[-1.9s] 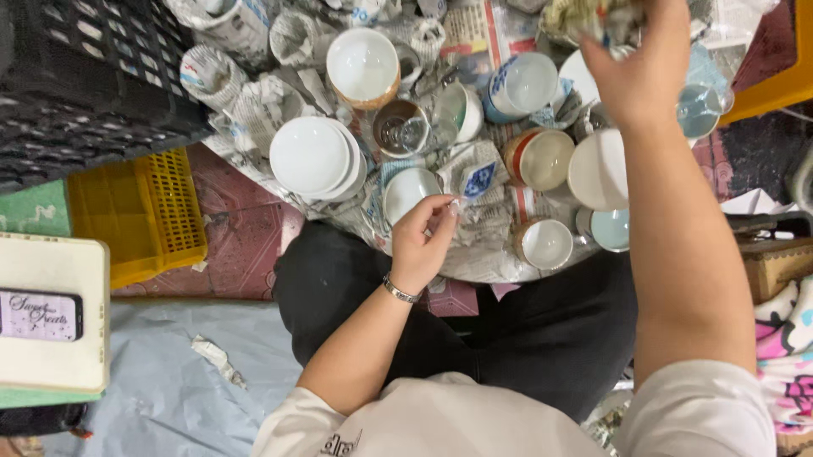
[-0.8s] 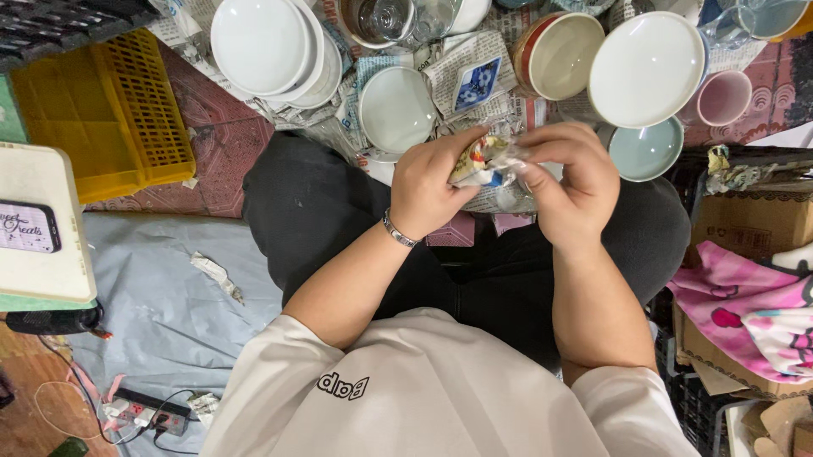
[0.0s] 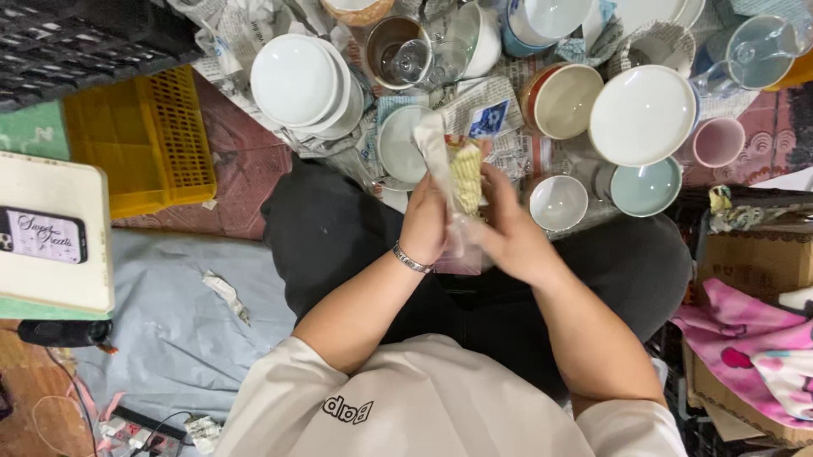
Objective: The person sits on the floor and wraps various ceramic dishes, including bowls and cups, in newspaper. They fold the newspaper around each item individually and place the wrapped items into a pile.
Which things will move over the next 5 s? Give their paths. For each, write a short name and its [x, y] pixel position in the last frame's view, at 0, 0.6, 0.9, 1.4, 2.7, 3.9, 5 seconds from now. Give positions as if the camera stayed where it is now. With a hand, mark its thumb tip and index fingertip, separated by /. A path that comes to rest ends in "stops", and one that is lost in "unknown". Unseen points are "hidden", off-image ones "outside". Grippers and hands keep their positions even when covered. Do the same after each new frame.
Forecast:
green and yellow printed newspaper sheet: [457, 178] [444, 180] [408, 180] [402, 182] [336, 271] [406, 276] [325, 250]
small clear glass mug: hidden hidden hidden [476, 190] [566, 213] [561, 195] [561, 195]
right hand: [467, 216]/[486, 161] [484, 190]/[461, 175] [460, 206]/[467, 157] [467, 205]/[463, 168] [548, 209]/[577, 196] [439, 292]/[427, 279] [407, 285]/[388, 271]

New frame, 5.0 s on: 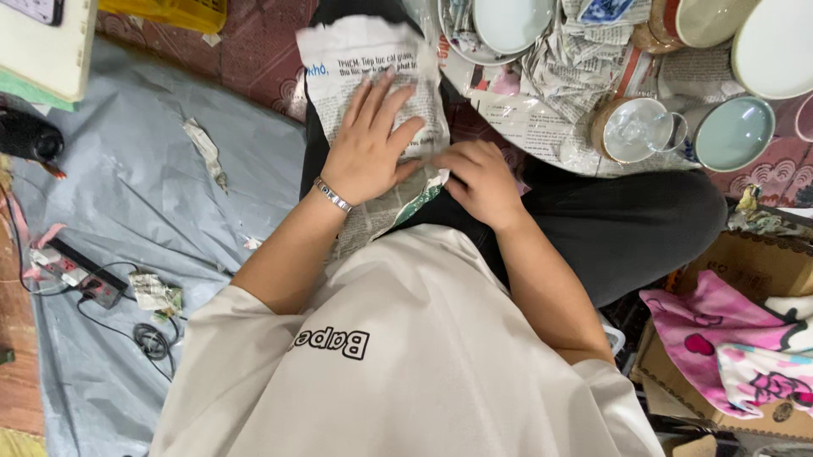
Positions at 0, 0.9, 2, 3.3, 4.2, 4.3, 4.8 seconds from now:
green and yellow printed newspaper sheet: [375, 114] [366, 120] [360, 159] [367, 127] [392, 136] [389, 135] [407, 129]
left hand: [420, 163]/[426, 116] [409, 168]/[423, 147] [324, 170]/[316, 124] [411, 165]/[404, 121] [417, 183]/[387, 121] [416, 182]/[397, 123] [414, 187]/[397, 131]
right hand: [448, 183]/[437, 159] [432, 212]/[432, 196] [420, 118]/[425, 117] [444, 159]/[448, 161] [443, 146]/[435, 144] [435, 156]/[425, 156] [478, 130]/[466, 129]

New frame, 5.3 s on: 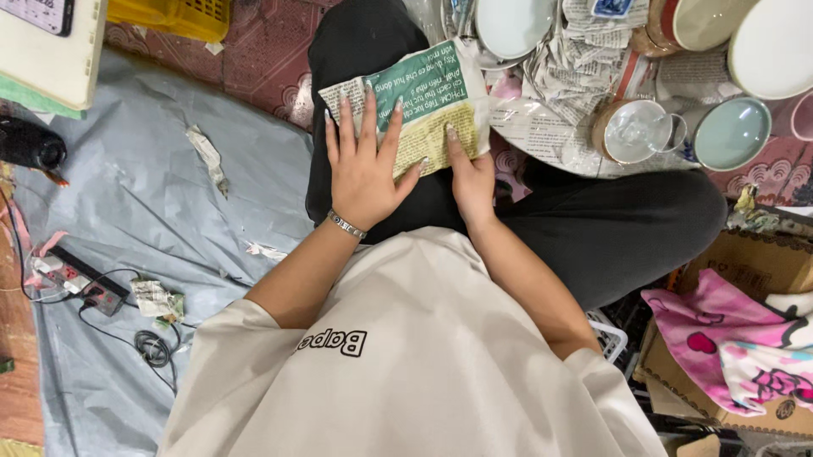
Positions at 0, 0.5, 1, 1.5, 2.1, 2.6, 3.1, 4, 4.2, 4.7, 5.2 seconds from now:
green and yellow printed newspaper sheet: [406, 112] [366, 123] [363, 124] [379, 131] [368, 127] [370, 135] [370, 123] [540, 102] [537, 107] [489, 82] [503, 95]
left hand: [418, 165]/[397, 108] [410, 166]/[393, 115] [352, 178]/[304, 95] [402, 158]/[397, 99] [402, 193]/[373, 100] [383, 182]/[374, 154] [354, 123]/[341, 118] [510, 132]/[507, 84] [508, 132]/[509, 109] [476, 86]/[477, 68] [491, 99]/[494, 82]
right hand: [450, 143]/[451, 124] [381, 185]/[370, 142] [357, 209]/[341, 161] [409, 233]/[393, 209] [412, 170]/[383, 154] [411, 156]/[404, 147] [401, 117]/[408, 129] [554, 130]/[542, 127] [545, 135]/[535, 137] [543, 145]/[554, 112] [540, 154]/[531, 147]

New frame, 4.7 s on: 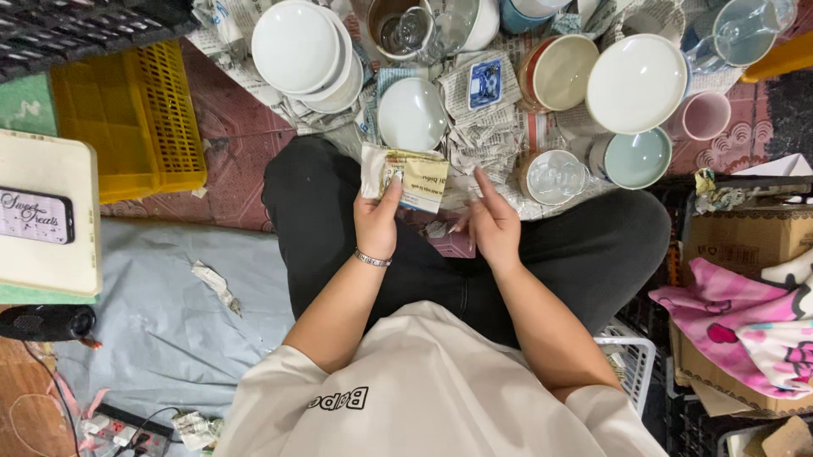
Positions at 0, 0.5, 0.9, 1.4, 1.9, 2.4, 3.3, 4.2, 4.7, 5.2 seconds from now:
green and yellow printed newspaper sheet: [405, 178] [420, 185] [421, 185] [445, 114] [468, 82] [448, 89] stops
small blue and white square dish: [485, 83] [485, 83] [485, 83] [498, 122] [511, 84] [481, 75] hidden [482, 85] stops
white and pale blue printed newspaper sheet: hidden hidden hidden hidden hidden hidden outside outside outside [446, 184]
left hand: [396, 184]/[393, 167] [411, 191]/[411, 175] [410, 192]/[411, 177] [433, 125]/[437, 123] [477, 102]/[467, 97] [427, 168]/[438, 156] [419, 148]/[453, 150] [413, 139]/[444, 137] [403, 141]/[430, 131] [442, 215]/[454, 148]
right hand: [475, 207]/[474, 178] [477, 215]/[464, 213] [474, 148]/[494, 118] [503, 143]/[508, 134] [492, 119]/[498, 108] [458, 121]/[477, 77] [453, 150]/[466, 86] outside outside [436, 210]/[460, 170]

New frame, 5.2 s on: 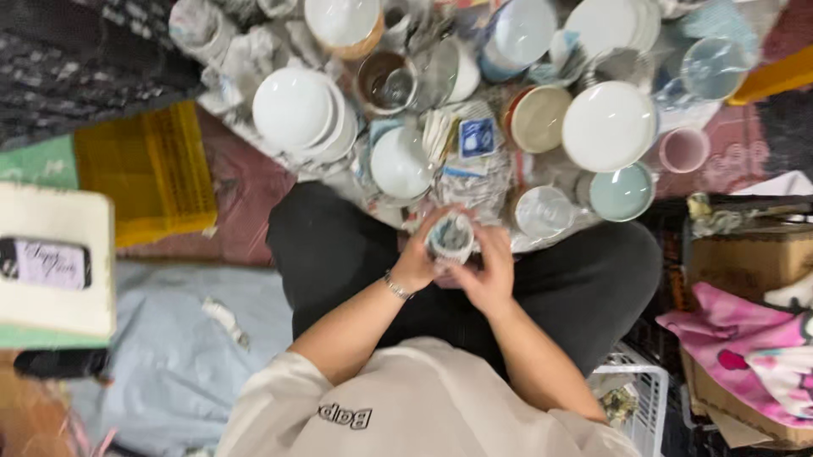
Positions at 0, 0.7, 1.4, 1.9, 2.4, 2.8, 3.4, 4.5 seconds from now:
left hand: [449, 269]/[457, 202] [432, 220]/[440, 212] [440, 229]/[445, 212] [425, 232]/[428, 218] [430, 261]/[429, 248] [465, 288]/[454, 259] [443, 257]/[446, 244] [431, 253]/[426, 251]
right hand: [444, 262]/[463, 224] [464, 246]/[483, 208] [448, 259]/[463, 216] [478, 246]/[470, 202] [442, 265]/[460, 210] [446, 266]/[459, 229] [453, 262]/[457, 226] [446, 270]/[447, 225]

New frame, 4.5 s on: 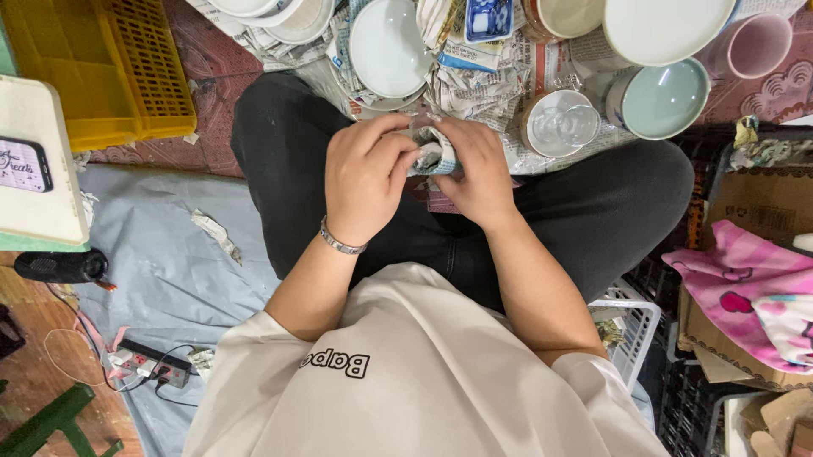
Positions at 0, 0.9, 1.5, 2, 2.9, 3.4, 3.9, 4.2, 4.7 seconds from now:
white and pale blue printed newspaper sheet: [431, 151] [413, 158] [423, 165] [417, 181] [398, 182] [411, 188] [406, 217] [400, 216] [421, 206]
left hand: [416, 152]/[409, 148] [356, 128]/[354, 126] [406, 190]/[399, 157] [398, 173]/[394, 152] [347, 133]/[344, 139] [369, 155]/[369, 129] [396, 183]/[397, 154] [379, 150]/[378, 147] [417, 199]/[398, 165]
right hand: [438, 181]/[440, 122] [427, 183]/[436, 126] [429, 191]/[443, 134] [428, 199]/[438, 143] [418, 196]/[423, 147] [448, 182]/[433, 145] [458, 167]/[424, 157] [458, 171]/[425, 154] [463, 155]/[433, 147]

